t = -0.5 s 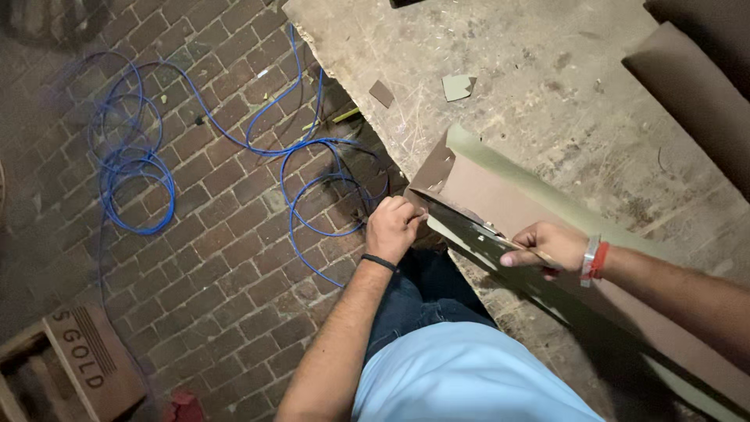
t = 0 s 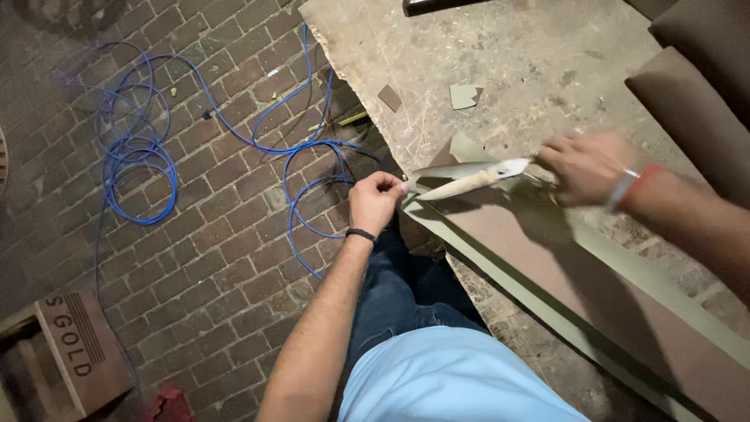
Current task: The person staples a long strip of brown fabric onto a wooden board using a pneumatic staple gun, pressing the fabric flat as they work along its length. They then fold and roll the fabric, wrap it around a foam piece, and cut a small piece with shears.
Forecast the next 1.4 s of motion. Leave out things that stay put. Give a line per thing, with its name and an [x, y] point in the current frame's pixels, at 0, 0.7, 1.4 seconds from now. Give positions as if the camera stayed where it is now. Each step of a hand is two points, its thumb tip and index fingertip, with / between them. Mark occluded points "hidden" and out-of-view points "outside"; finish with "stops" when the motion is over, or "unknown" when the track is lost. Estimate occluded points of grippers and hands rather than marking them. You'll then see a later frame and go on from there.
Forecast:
large metal shears: [492, 173] [565, 142] [592, 199]
long board covered in brown fabric: [580, 281] [580, 281] [598, 348]
small fabric scrap: [411, 188] [348, 185] hidden
left hand: [404, 185]/[398, 184] [364, 184]/[345, 166] [445, 216]/[465, 198]
right hand: [542, 193]/[545, 159] [557, 185]/[578, 194] [492, 247]/[533, 228]

